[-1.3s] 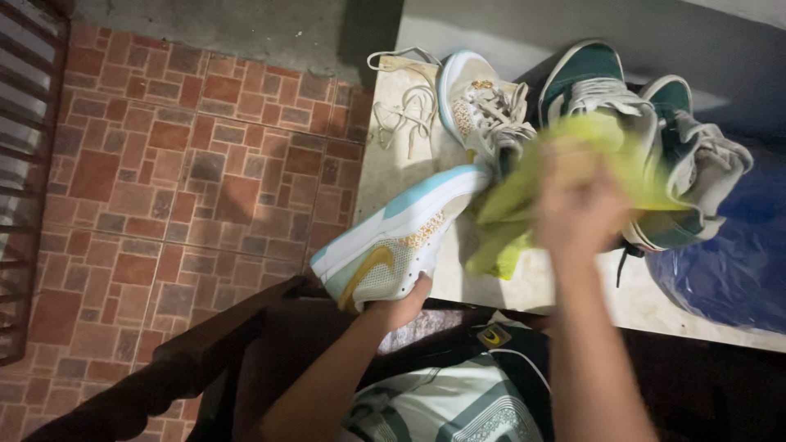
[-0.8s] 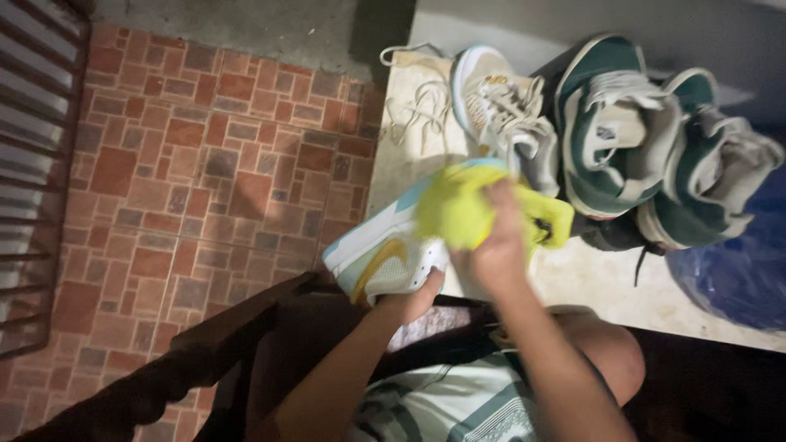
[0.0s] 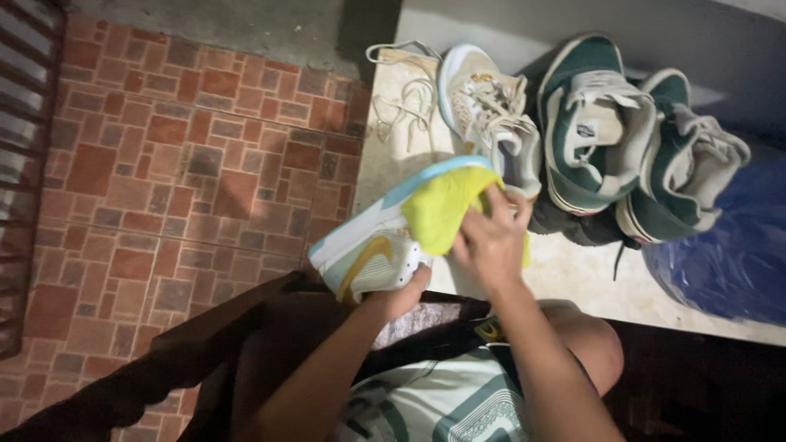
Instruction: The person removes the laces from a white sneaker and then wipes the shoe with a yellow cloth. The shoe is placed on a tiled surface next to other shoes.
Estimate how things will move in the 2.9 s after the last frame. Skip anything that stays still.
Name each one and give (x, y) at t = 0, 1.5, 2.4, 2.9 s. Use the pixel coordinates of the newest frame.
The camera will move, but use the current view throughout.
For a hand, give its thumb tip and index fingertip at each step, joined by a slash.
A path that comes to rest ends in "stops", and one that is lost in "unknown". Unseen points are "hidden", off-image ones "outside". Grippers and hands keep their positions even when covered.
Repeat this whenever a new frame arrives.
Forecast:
yellow cloth: (450, 206) (441, 178) (470, 159) (447, 188)
left hand: (426, 269)/(418, 252) (427, 266)/(424, 249) (430, 272)/(425, 258) (428, 258)/(425, 235)
right hand: (456, 231)/(464, 219) (430, 202)/(413, 181) (479, 186)/(480, 165) (419, 214)/(420, 188)

